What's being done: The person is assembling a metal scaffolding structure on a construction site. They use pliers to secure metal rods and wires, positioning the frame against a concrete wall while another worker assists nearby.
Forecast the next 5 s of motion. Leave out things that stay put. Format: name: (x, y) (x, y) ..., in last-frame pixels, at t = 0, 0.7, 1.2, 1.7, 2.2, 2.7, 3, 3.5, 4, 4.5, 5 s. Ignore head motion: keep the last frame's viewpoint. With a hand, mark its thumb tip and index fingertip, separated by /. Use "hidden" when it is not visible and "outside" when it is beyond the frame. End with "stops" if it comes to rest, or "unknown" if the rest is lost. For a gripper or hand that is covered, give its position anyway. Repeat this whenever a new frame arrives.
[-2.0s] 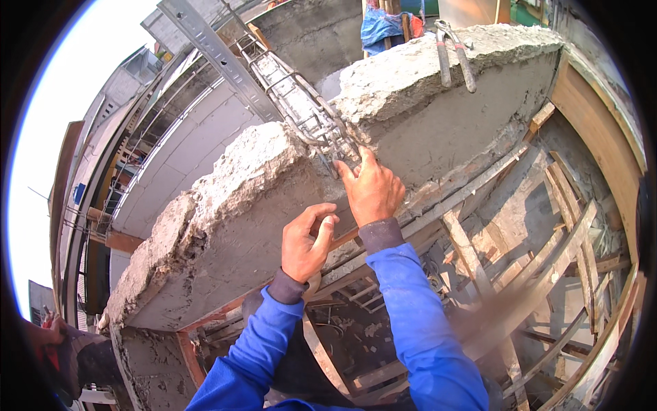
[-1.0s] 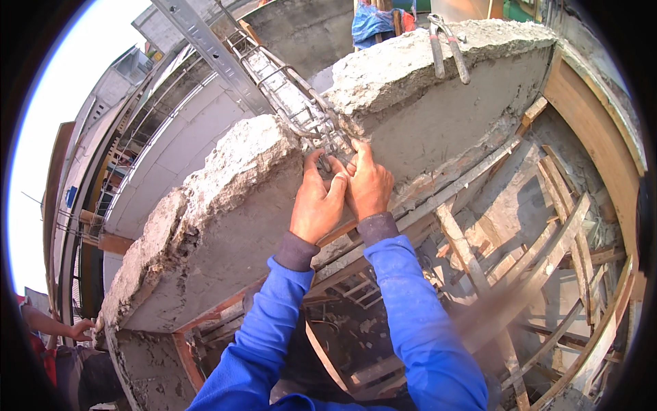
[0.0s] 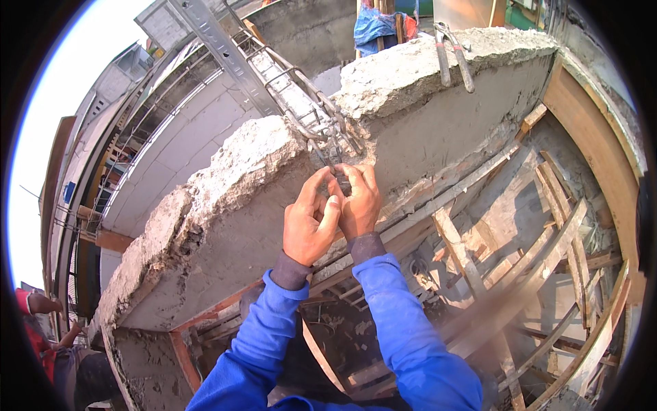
metal pliers with red-marked handles: (451, 53) (451, 53) (449, 51) (469, 69) (409, 95) (435, 62) hidden hidden hidden hidden hidden
left hand: (331, 202)/(323, 171) (328, 203)/(337, 193) (221, 168)/(236, 162) (177, 212)/(177, 213) (186, 224)/(192, 233) (196, 227)/(201, 236) (198, 224)/(205, 233) (199, 224)/(205, 233) (195, 246)/(201, 257) (191, 243)/(188, 251) (251, 229)/(237, 235)
right hand: (334, 176)/(343, 159) (339, 180)/(340, 168) (438, 73)/(476, 62) (461, 86)/(489, 82) (393, 117)/(437, 108) (422, 79)/(463, 89) unknown

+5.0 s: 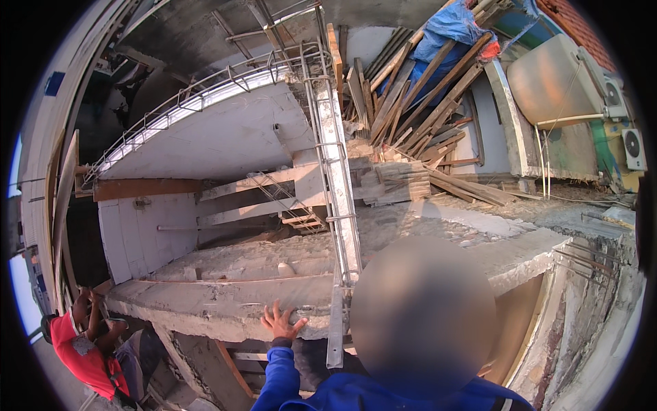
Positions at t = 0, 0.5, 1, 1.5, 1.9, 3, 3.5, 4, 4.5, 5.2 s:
left hand: (307, 321)/(292, 310) (313, 328)/(297, 312) (315, 327)/(299, 311) (313, 328)/(297, 312) (309, 296)/(295, 282) unknown
right hand: (439, 325)/(451, 322) (450, 321)/(463, 316) (441, 304)/(456, 299) (454, 300)/(469, 295) (470, 308)/(485, 301) (340, 70)/(338, 63) (328, 56)/(329, 49) (319, 58)/(323, 57) (328, 55)/(333, 53) (328, 42)/(341, 45)

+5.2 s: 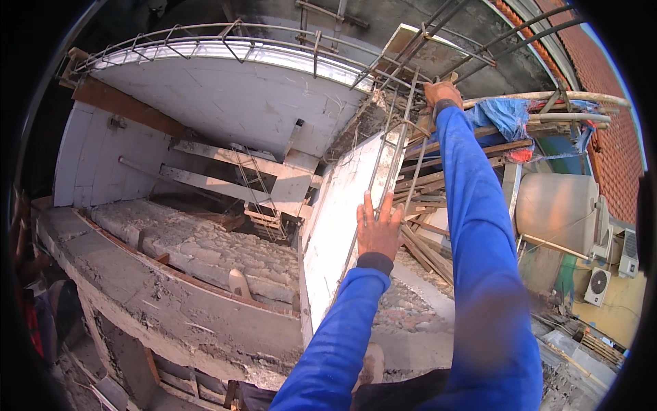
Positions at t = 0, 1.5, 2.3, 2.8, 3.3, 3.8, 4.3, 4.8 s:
right hand: (430, 85)/(437, 97) (433, 102)/(430, 89) (435, 105)/(425, 89) (432, 109)/(430, 102) (430, 100)/(432, 99) (429, 98)/(432, 94) (439, 103)/(437, 92) (416, 92)/(418, 91)

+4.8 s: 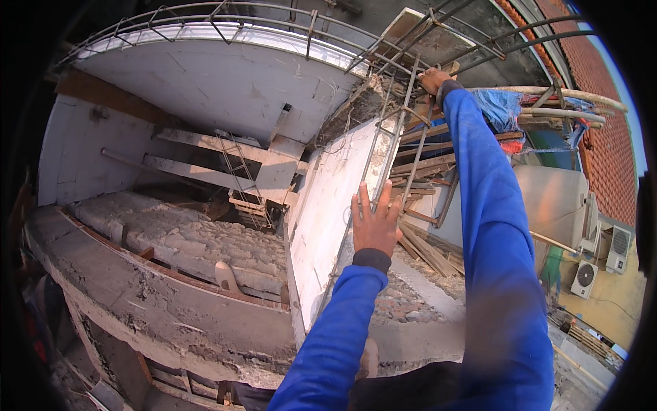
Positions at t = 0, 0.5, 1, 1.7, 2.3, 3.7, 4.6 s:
right hand: (413, 79)/(415, 78) (428, 73)/(433, 75) (437, 83)/(434, 78) (442, 89)/(440, 84) (448, 91)/(444, 86) (447, 95)/(440, 85) (433, 81)/(429, 87)

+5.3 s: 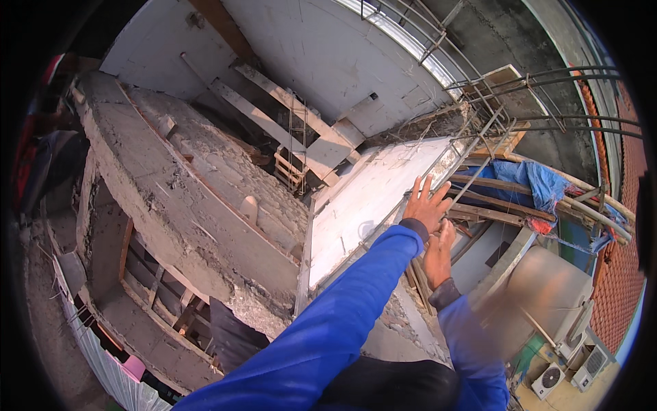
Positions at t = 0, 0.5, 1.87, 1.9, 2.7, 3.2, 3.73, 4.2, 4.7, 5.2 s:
left hand: (441, 217)/(446, 197) (328, 204)/(332, 182) (232, 275)/(200, 260) (232, 276)/(199, 260) (228, 269)/(197, 254) (228, 263)/(196, 250) (230, 271)/(199, 255) (228, 271)/(197, 255) (222, 260)/(193, 248) (227, 318)/(226, 292)
right hand: (433, 231)/(446, 216) (372, 238)/(406, 229) (376, 264)/(400, 255) (376, 265)/(399, 256) (373, 259)/(397, 252) (374, 253)/(398, 246) (377, 260)/(399, 252) (376, 259)/(399, 252) (364, 251)/(387, 242) (349, 248)/(380, 231)

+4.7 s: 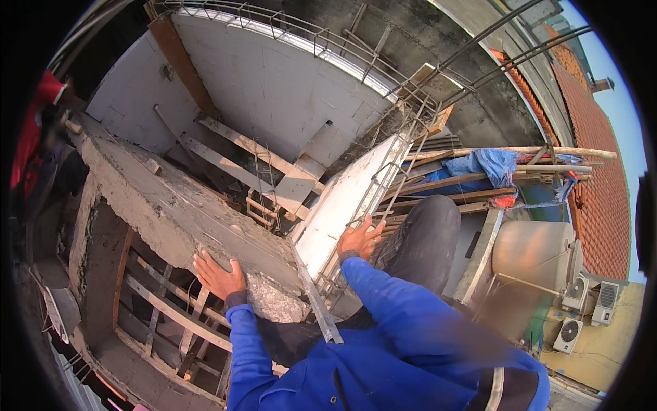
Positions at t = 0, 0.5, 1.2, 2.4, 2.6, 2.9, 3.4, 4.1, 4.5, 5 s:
left hand: (228, 262)/(201, 251) (246, 295)/(240, 277) (335, 266)/(323, 240) (430, 123)/(431, 116) (431, 125)/(430, 118) (427, 128)/(429, 122) (432, 115)/(432, 113) (441, 106)/(431, 113) (439, 96)/(429, 103) (442, 104)/(437, 107)
right hand: (351, 230)/(368, 216) (339, 230)/(360, 209) (466, 126)/(466, 121) (436, 123)/(436, 118) (444, 118)/(442, 114) (436, 118)/(435, 114) (434, 117)/(433, 118) (437, 118)/(437, 115) (436, 117)/(436, 116) (430, 114)/(429, 116)

